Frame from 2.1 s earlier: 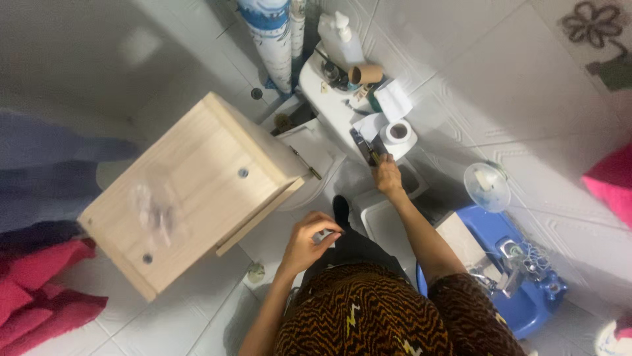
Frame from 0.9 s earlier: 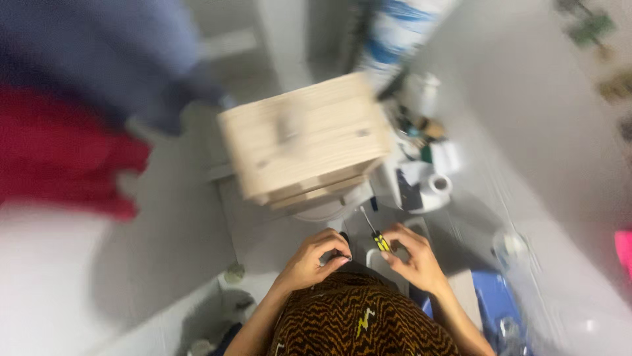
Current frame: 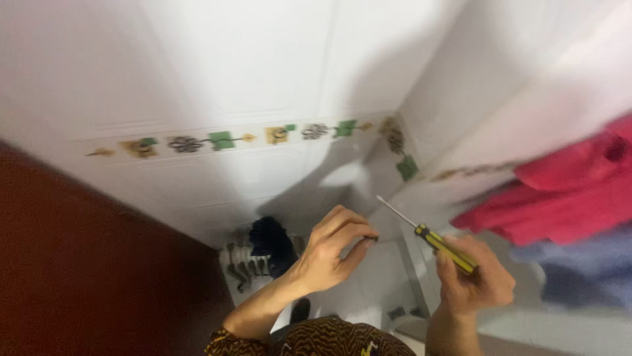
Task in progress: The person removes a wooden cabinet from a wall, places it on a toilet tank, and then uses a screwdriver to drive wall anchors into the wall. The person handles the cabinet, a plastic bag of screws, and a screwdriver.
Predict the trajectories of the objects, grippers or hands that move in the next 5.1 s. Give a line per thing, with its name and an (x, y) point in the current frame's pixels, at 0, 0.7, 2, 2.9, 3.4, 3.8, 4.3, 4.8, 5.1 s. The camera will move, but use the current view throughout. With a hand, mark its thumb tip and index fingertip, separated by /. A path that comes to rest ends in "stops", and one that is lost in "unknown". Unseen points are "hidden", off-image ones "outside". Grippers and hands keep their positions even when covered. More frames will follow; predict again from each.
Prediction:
yellow and black screwdriver: (430, 236) (461, 76) outside outside outside outside outside outside outside
screw with blue wall anchor: (371, 238) (359, 125) (336, 1) outside outside hidden hidden hidden outside
left hand: (367, 241)/(372, 234) (352, 129)/(352, 124) (334, 5)/outside outside outside outside outside outside outside
right hand: (444, 246)/(458, 236) (499, 91)/(508, 67) (405, 13)/outside outside outside outside (374, 15)/outside outside outside

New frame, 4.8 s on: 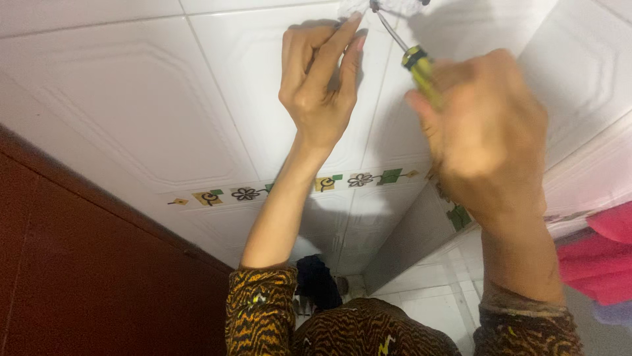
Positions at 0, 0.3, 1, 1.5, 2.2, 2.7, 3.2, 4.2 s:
yellow and black screwdriver: (419, 63) (423, 65) (417, 65) (409, 67) (425, 75) (421, 69) stops
left hand: (359, 38)/(354, 16) (368, 26)/(365, 6) (368, 16)/outside (367, 19)/(366, 0) (370, 16)/outside (368, 18)/(365, 1) stops
right hand: (409, 96)/(430, 85) (413, 97)/(421, 76) (405, 109)/(442, 80) (419, 96)/(412, 78) (424, 89)/(442, 77) (417, 97)/(429, 74) (413, 104)/(424, 80) (401, 107)/(453, 74)

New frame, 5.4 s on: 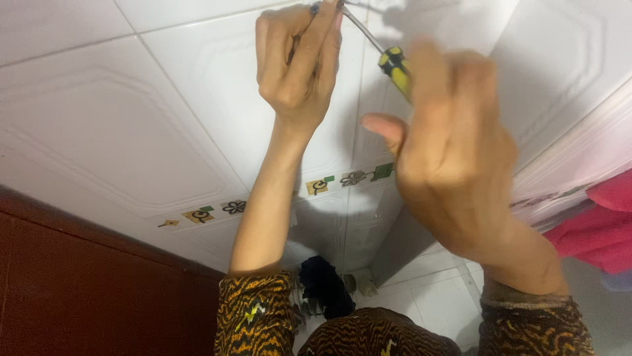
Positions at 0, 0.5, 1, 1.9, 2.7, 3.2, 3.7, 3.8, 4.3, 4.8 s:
yellow and black screwdriver: (394, 64) (379, 74) (389, 75) (403, 86) (392, 67) (380, 66) (390, 65) (383, 61) (378, 65) (384, 66)
right hand: (362, 113)/(415, 46) (388, 102)/(373, 93) (390, 93)/(386, 106) (399, 106)/(421, 83) (382, 77)/(407, 73) (396, 95)/(388, 95) (377, 93)/(428, 33) (407, 92)/(416, 58) (398, 94)/(404, 58) (387, 75)/(392, 102)

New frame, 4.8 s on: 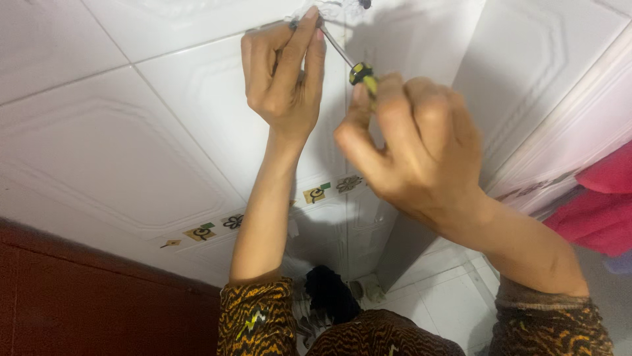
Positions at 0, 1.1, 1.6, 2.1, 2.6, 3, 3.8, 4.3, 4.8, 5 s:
yellow and black screwdriver: (361, 75) (360, 77) (364, 77) (376, 78) (360, 65) (373, 70) (380, 79) (380, 80) (374, 81) (372, 72)
right hand: (365, 83)/(373, 107) (368, 89)/(371, 93) (383, 90)/(387, 87) (375, 91)/(405, 65) (397, 67)/(380, 62) (393, 98)/(401, 72) (385, 90)/(408, 72) (378, 94)/(403, 76) (374, 88)/(396, 70) (394, 85)/(384, 76)

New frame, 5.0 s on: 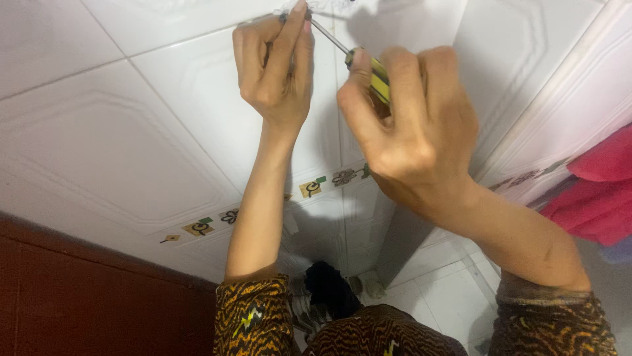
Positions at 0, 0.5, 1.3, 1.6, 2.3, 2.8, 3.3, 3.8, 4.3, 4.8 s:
yellow and black screwdriver: (357, 63) (358, 59) (435, 176) (441, 238) outside outside outside outside outside outside
small dark screw: (308, 16) (309, 16) (383, 182) (397, 215) (521, 348) outside outside outside outside outside
screw with blue wall anchor: (283, 18) (284, 16) hidden hidden hidden hidden hidden outside outside outside
left hand: (308, 22)/(301, 8) (310, 20)/(302, 3) (346, 171)/(341, 166) (396, 231)/(398, 225) (508, 351)/(513, 346) outside outside outside outside outside
right hand: (379, 75)/(369, 67) (371, 64)/(377, 43) (452, 183)/(429, 181) (441, 244)/(428, 236) (512, 355)/(508, 353) outside outside outside outside outside

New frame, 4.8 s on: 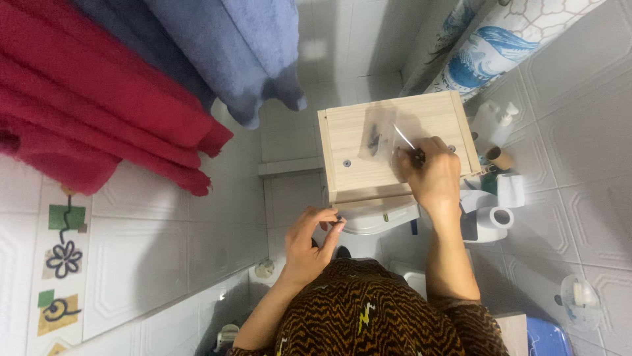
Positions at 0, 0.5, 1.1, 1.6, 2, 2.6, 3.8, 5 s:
yellow and black screwdriver: (415, 151) (445, 156) (454, 158) (438, 148) (441, 146) (436, 162) outside outside
small dark screw: (399, 149) (421, 152) (428, 155) (414, 152) (401, 151) (401, 151) hidden hidden
screw with blue wall anchor: (339, 219) (337, 237) (314, 251) (303, 259) (299, 256) (276, 271) hidden hidden
left hand: (342, 224)/(337, 213) (340, 239)/(336, 234) (317, 252)/(312, 248) (305, 261)/(302, 257) (301, 258)/(298, 255) (279, 273)/(275, 268) unknown
right hand: (405, 152)/(416, 148) (430, 160)/(439, 147) (438, 161)/(446, 147) (422, 151)/(433, 142) (431, 150)/(436, 141) (426, 173)/(428, 163) outside outside

